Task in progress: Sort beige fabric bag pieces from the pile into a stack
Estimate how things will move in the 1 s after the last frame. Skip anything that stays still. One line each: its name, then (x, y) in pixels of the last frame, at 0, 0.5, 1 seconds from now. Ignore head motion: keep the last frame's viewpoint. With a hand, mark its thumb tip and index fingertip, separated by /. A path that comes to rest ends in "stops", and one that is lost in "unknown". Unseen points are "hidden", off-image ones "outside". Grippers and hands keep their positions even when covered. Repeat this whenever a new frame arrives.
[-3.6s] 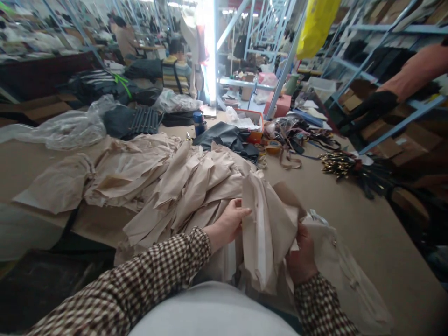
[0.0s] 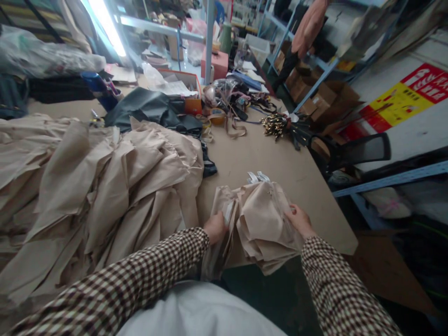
beige fabric bag piece: (267, 219) (278, 222) (294, 225)
left hand: (227, 230)/(223, 220) (222, 229)/(221, 227) (217, 225)/(216, 222)

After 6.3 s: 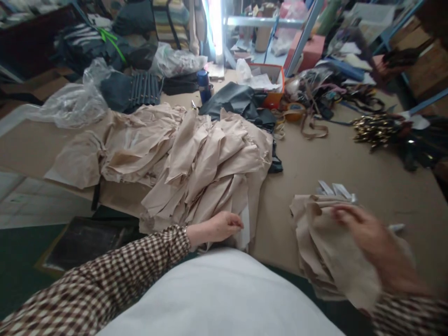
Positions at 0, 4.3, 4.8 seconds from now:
left hand: (240, 231)/(243, 232) (236, 199)/(237, 200) (242, 208)/(245, 207)
right hand: (332, 215)/(327, 212) (298, 205)/(293, 202) (256, 194)/(255, 195)

